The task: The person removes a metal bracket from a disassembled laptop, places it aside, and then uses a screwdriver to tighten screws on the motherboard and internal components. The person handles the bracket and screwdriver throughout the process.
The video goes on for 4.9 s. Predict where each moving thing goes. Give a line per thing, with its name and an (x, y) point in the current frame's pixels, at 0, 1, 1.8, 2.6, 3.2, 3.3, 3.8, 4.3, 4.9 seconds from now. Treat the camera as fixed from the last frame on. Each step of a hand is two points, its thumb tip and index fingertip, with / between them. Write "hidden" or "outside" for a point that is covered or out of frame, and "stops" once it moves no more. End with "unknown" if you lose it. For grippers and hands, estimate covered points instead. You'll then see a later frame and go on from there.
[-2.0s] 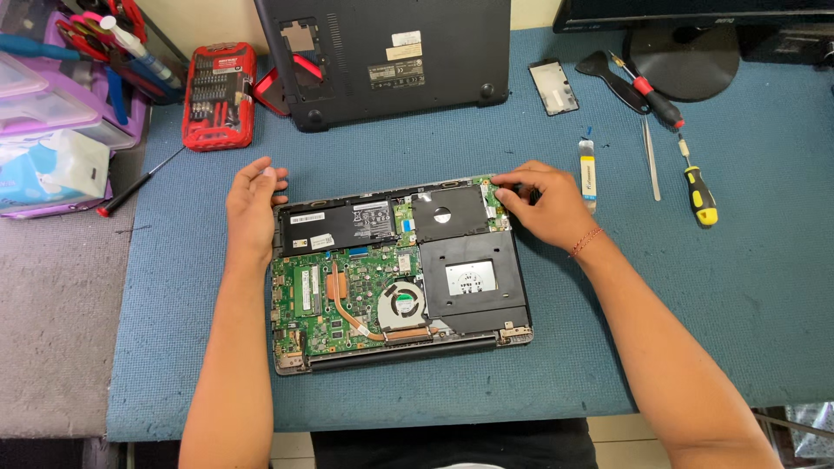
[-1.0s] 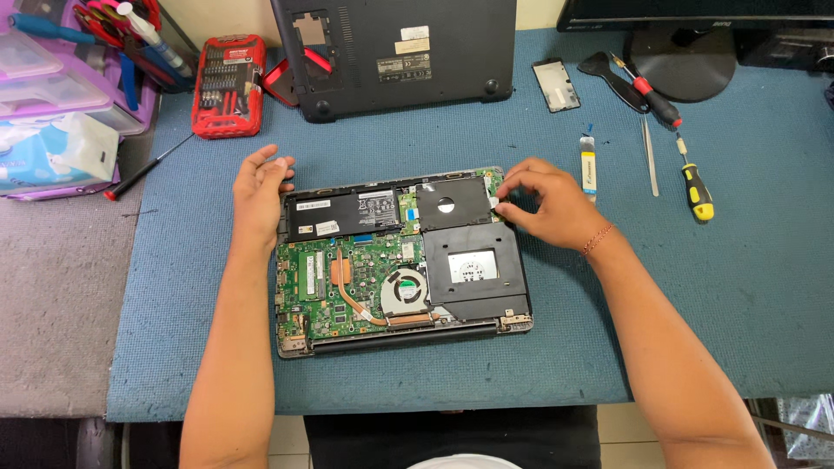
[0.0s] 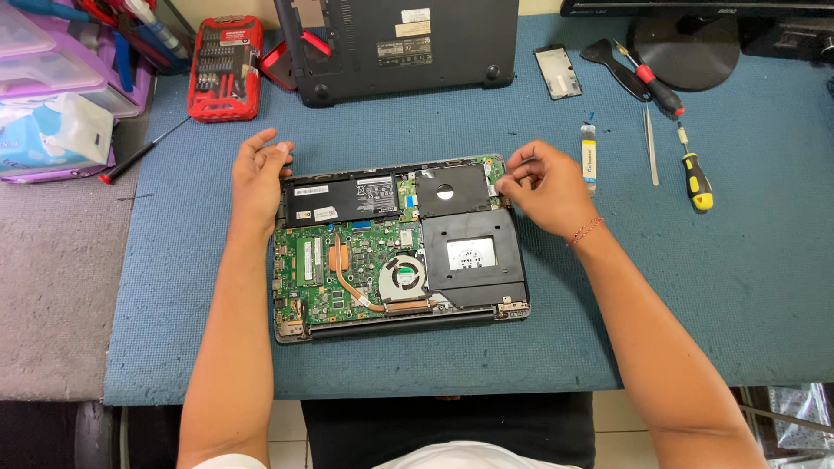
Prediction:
black and silver metal drive caddy bracket: (472, 258) (472, 258) (472, 258) (472, 258) (472, 258) (472, 258) (472, 258) (471, 257) (499, 247)
left hand: (283, 147)/(272, 134) (484, 199)/(481, 182) (489, 189)/(488, 187) (494, 177)/(489, 191) (489, 178)/(486, 191) (489, 178)/(488, 190) (493, 199)/(493, 193) (400, 183)/(408, 153) (342, 188)/(333, 158)
right hand: (505, 186)/(511, 171) (496, 191)/(502, 166) (512, 186)/(510, 164) (513, 184)/(512, 163) (511, 188)/(501, 160) (513, 191)/(499, 162) (517, 180)/(505, 164) (505, 239)/(521, 235) (512, 247)/(536, 217)

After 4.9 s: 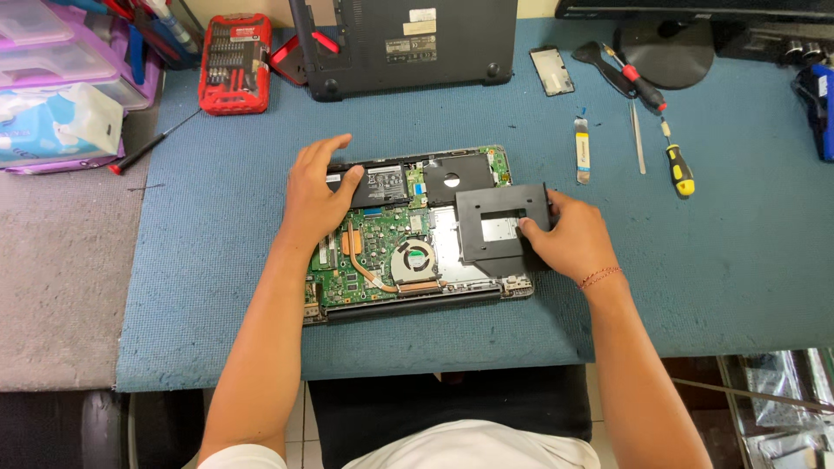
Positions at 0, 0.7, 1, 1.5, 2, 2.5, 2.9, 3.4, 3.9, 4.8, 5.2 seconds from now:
black and silver metal drive caddy bracket: (504, 228) (682, 210) (605, 225) (593, 234) (666, 235) (645, 245) (610, 267) (600, 272) (579, 285) (556, 292) (573, 289)
left hand: (360, 169)/(351, 139) (333, 164)/(321, 132) (332, 164)/(322, 134) (331, 163)/(321, 134) (332, 164)/(321, 134) (340, 164)/(331, 133) (509, 275)/(553, 254) (530, 286)/(548, 268) (523, 274)/(543, 278) (539, 293)/(531, 291) (524, 286)/(532, 274)
right hand: (518, 225)/(539, 199) (648, 202)/(594, 221) (610, 220)/(600, 193) (613, 224)/(630, 196) (584, 225)/(580, 219) (603, 201)/(580, 175) (568, 225)/(542, 193) (555, 232)/(530, 203) (534, 238)/(518, 204) (517, 252)/(507, 219) (525, 232)/(512, 199)

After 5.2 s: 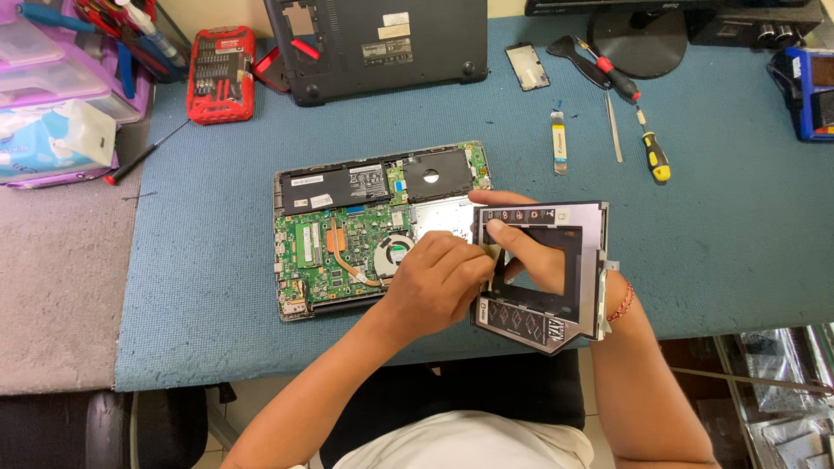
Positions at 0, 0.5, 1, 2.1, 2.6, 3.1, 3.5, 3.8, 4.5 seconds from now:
black and silver metal drive caddy bracket: (540, 274) (534, 278) (532, 271) (543, 255) (543, 254) (539, 251) (520, 220) (519, 202) (479, 149)
left hand: (489, 272)/(497, 260) (472, 259)/(477, 264) (476, 262)/(481, 257) (470, 263)/(475, 264) (468, 265)/(474, 265) (472, 267)/(475, 266) (488, 257)/(495, 251) (515, 267)/(500, 224) (440, 203)/(401, 145)
right hand: (490, 220)/(479, 191) (485, 223)/(475, 184) (483, 218)/(466, 180) (482, 214)/(463, 193) (482, 212)/(462, 193) (483, 214)/(465, 194) (484, 197)/(471, 183) (502, 171)/(490, 165) (507, 169)/(503, 170)

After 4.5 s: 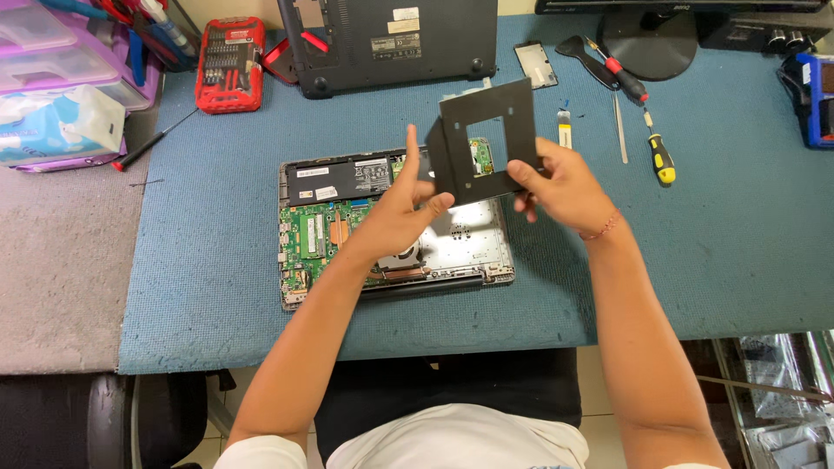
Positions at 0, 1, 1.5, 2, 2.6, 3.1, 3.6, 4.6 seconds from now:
black and silver metal drive caddy bracket: (485, 143) (582, 185) stops
small green circuit board: (482, 158) (481, 149) (483, 146) (484, 148) (487, 150) (487, 152) (495, 158) (502, 157)
left hand: (445, 196)/(408, 137) (435, 197)/(434, 158) (434, 198)/(437, 161) (439, 196)/(438, 167) (437, 197)/(437, 157) (441, 201)/(442, 159) (473, 164)/(477, 164) (474, 179)/(483, 164)
right hand: (512, 165)/(509, 166) (488, 187)/(475, 150) (487, 181)/(475, 157) (485, 184)/(474, 146) (483, 188)/(483, 146) (492, 188)/(483, 157) (487, 194)/(483, 145) (490, 195)/(479, 138)

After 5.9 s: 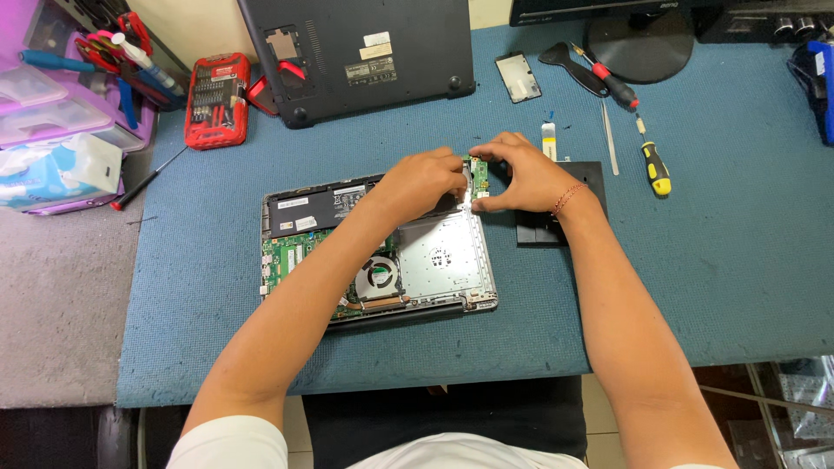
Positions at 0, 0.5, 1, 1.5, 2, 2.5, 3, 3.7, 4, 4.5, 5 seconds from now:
small green circuit board: (478, 180) (469, 183) (465, 185) stops
left hand: (452, 187)/(452, 192) (451, 203)/(452, 196) (448, 200)/(449, 194) (451, 200)/(453, 185) (442, 202)/(436, 155) (418, 209)/(418, 161) (246, 170)/(230, 147) (269, 181)/(257, 156) stops
right hand: (478, 212)/(472, 154) (469, 213)/(457, 157) (465, 216)/(452, 160) (465, 218)/(454, 161) (465, 216)/(453, 159) (465, 216)/(452, 159) (472, 213)/(462, 164) (470, 205)/(466, 158) (466, 209)/(461, 162) stops

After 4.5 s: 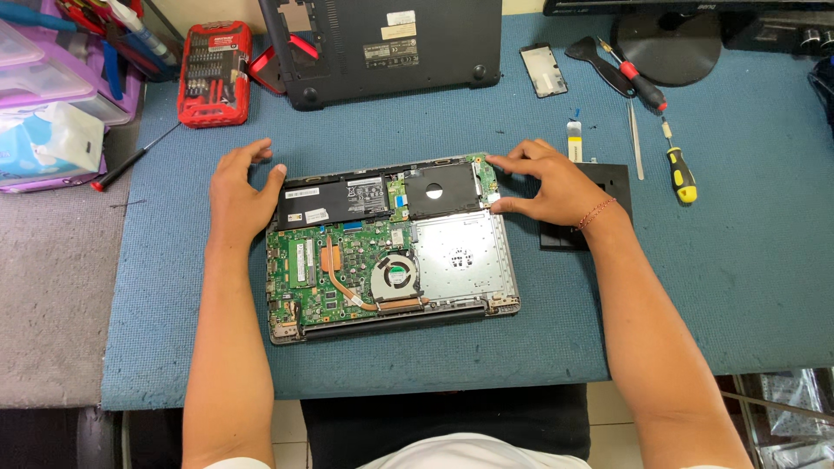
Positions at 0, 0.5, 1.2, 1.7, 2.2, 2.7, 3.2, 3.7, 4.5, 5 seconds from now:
left hand: (281, 169)/(270, 144) (284, 171)/(273, 144) (284, 171)/(273, 144) (285, 172)/(275, 145) (386, 184)/(385, 148) (490, 215)/(489, 164) (498, 216)/(484, 163) (500, 218)/(494, 162) (495, 216)/(488, 164) (493, 212)/(493, 155)

